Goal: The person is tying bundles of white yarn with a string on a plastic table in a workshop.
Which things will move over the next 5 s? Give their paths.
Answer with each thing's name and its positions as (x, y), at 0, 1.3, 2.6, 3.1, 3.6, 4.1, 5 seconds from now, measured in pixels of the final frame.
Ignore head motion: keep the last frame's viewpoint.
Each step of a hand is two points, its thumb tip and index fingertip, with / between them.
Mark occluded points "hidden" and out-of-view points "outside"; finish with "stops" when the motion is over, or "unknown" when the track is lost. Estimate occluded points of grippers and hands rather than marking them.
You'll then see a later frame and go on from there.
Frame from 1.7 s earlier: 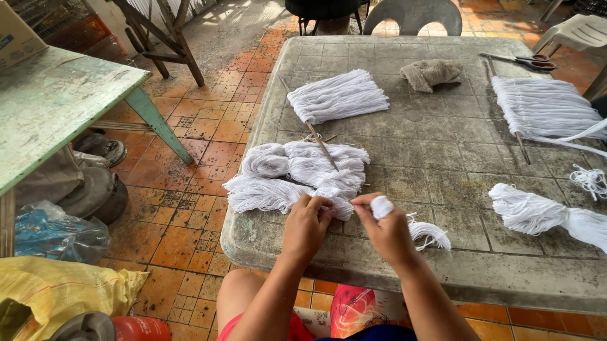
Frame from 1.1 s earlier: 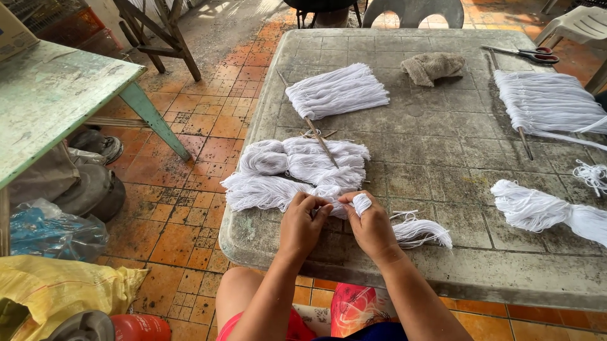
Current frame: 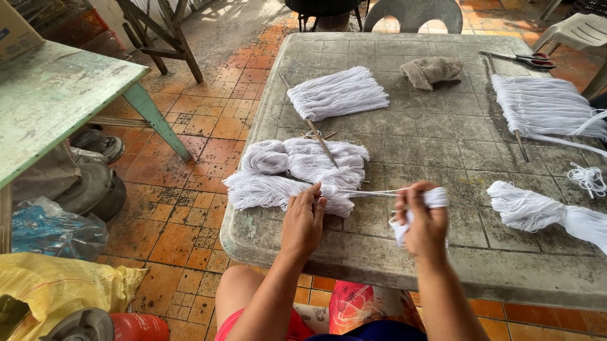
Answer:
white yarn bundle: (429, 201) (427, 249) (446, 241) (384, 247) (369, 252) stops
white yarn strand: (372, 193) (349, 232) (364, 223) (322, 245) (340, 242) (347, 234) (361, 240)
left hand: (325, 199)/(320, 184) (280, 222)/(280, 218) (282, 236)/(283, 227) (366, 251)/(364, 221) (355, 244)/(352, 248) (342, 238)/(338, 238) (352, 243)/(350, 249)
right hand: (415, 191)/(415, 191) (411, 231)/(409, 230) (439, 217)/(434, 215) (358, 246)/(353, 237) (369, 233)/(361, 239) (355, 243)/(351, 244) (385, 232)/(381, 240)

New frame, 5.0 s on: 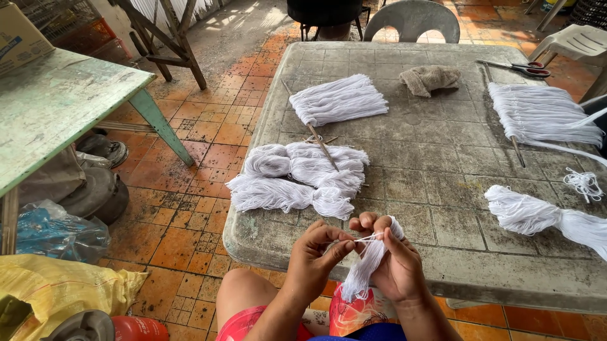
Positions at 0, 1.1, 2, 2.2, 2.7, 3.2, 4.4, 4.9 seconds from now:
white yarn bundle: (374, 254) (367, 210) (476, 215) (485, 215) (422, 247) (425, 248) (430, 256) (402, 235)
white yarn strand: hidden hidden (414, 190) (400, 201) (370, 226) (348, 227) (358, 228) (335, 244)
left hand: (353, 242)/(351, 248) (339, 209)/(337, 208) (326, 197)/(326, 184) (325, 198)/(327, 189) (326, 229)/(332, 233) (277, 219)/(277, 220) (294, 235)/(289, 227) (298, 213)/(304, 200)
right hand: (385, 232)/(382, 240) (350, 207)/(342, 199) (494, 184)/(498, 186) (458, 202)/(453, 205) (418, 221)/(414, 219) (417, 223)/(412, 225) (442, 229)/(440, 231) (369, 240)/(372, 239)

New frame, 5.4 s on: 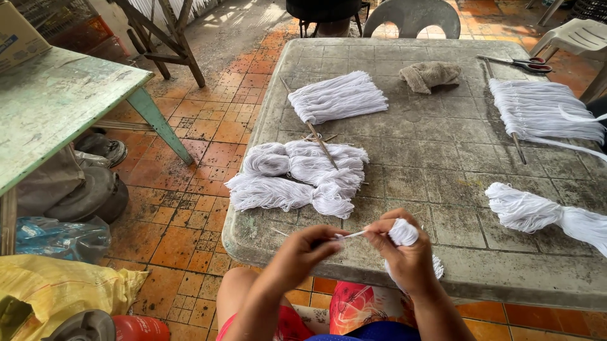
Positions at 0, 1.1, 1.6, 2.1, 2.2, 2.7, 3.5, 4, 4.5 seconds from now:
white yarn bundle: (404, 234) (394, 236) (355, 274) (380, 247) (380, 248) (380, 246) (360, 258) (469, 234) (382, 228)
white yarn strand: (349, 236) (350, 237) (330, 247) (347, 237) (348, 244) (347, 239) hidden hidden hidden
left hand: (343, 247)/(349, 236) (349, 242)/(348, 240) (356, 254)/(352, 257) (342, 242)/(340, 239) (347, 249)/(345, 247) (344, 242)/(341, 247) (346, 243)/(347, 245) (331, 231)/(333, 226) (326, 208)/(325, 206)
right hand: (368, 236)/(369, 234) (356, 238)/(358, 236) (352, 238)/(343, 243) (356, 239)/(351, 238) (356, 241)/(349, 242) (356, 240)/(354, 241) (335, 278)/(333, 266) (538, 204)/(553, 175) (342, 208)/(335, 202)

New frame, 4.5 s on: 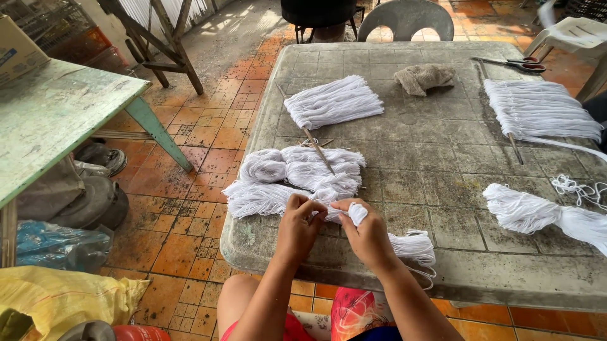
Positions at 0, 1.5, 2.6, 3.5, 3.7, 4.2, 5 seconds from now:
white yarn bundle: (379, 232) (394, 237) (416, 246) (418, 253) (427, 245) (371, 241) (355, 270)
white yarn strand: hidden (345, 242) (334, 235) (337, 233) (339, 226) (295, 244) (285, 249)
left hand: (323, 213)/(322, 211) (331, 255)/(331, 224) (270, 225)/(268, 225) (271, 239)/(267, 237) (262, 235)/(261, 231) (347, 248)/(347, 223) (353, 267)/(356, 263)
right hand: (339, 213)/(332, 207) (368, 247)/(360, 242) (403, 229)/(397, 230) (418, 228)/(414, 233) (420, 224)/(418, 223) (341, 244)/(340, 238) (344, 251)/(341, 262)

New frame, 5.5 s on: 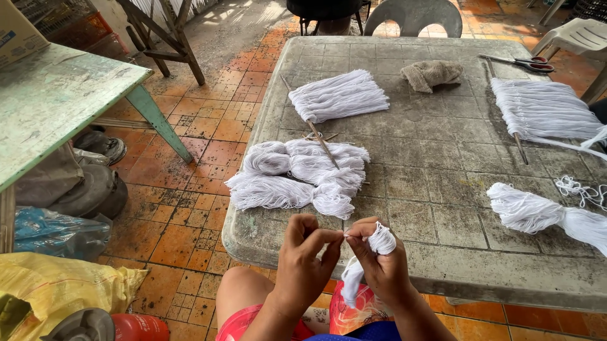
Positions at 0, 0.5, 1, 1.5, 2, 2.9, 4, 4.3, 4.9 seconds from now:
white yarn bundle: (377, 244) (383, 244) (368, 259) (458, 241) (368, 213) (382, 243) (417, 247) (418, 246) (443, 251)
white yarn strand: (345, 234) (348, 236) (355, 245) hidden hidden hidden hidden hidden hidden
white yarn strand: hidden hidden hidden hidden hidden hidden (344, 225) (350, 224) (357, 223)
left hand: (337, 238)/(337, 237) (346, 242)/(342, 243) (346, 242)/(346, 240) (315, 212)/(313, 214) (328, 206)/(326, 203) (355, 246)/(373, 213) (284, 222)/(278, 225) (303, 233)/(297, 233) (282, 229)/(281, 225)
right hand: (351, 238)/(350, 238) (354, 240)/(351, 240) (379, 240)/(374, 252) (520, 205)/(528, 190) (344, 211)/(339, 202) (357, 251)/(352, 248) (408, 224)/(402, 227) (406, 224)/(401, 227) (449, 229)/(445, 228)

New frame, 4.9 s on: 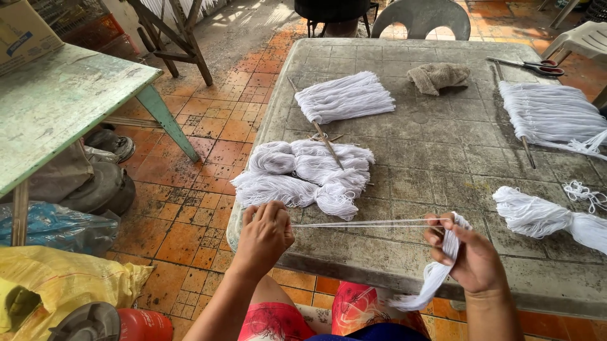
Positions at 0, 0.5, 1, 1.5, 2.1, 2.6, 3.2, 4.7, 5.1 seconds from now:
white yarn bundle: (447, 254) (390, 243) (388, 247) (365, 261) (385, 248) (375, 252) (413, 261) (430, 251) (421, 265)
white yarn strand: (360, 224) (329, 248) (356, 242) (346, 235) (351, 240) (358, 242) (383, 232) hidden hidden
white yarn strand: hidden hidden hidden hidden hidden hidden hidden (381, 214) (368, 251)
left hand: (285, 229)/(285, 224) (321, 234)/(329, 216) (352, 245)/(350, 244) (343, 236)/(342, 238) (346, 244)/(343, 246) (345, 243)/(342, 248) (344, 231)/(343, 232) (335, 215)/(336, 191) (375, 262)/(387, 224)
right hand: (453, 232)/(449, 231) (357, 248)/(359, 242) (366, 241)/(362, 234) (355, 243)/(355, 241) (358, 242)/(360, 243) (374, 238)/(371, 243) (442, 248)/(410, 196) (413, 235)/(415, 231) (395, 278)/(388, 271)

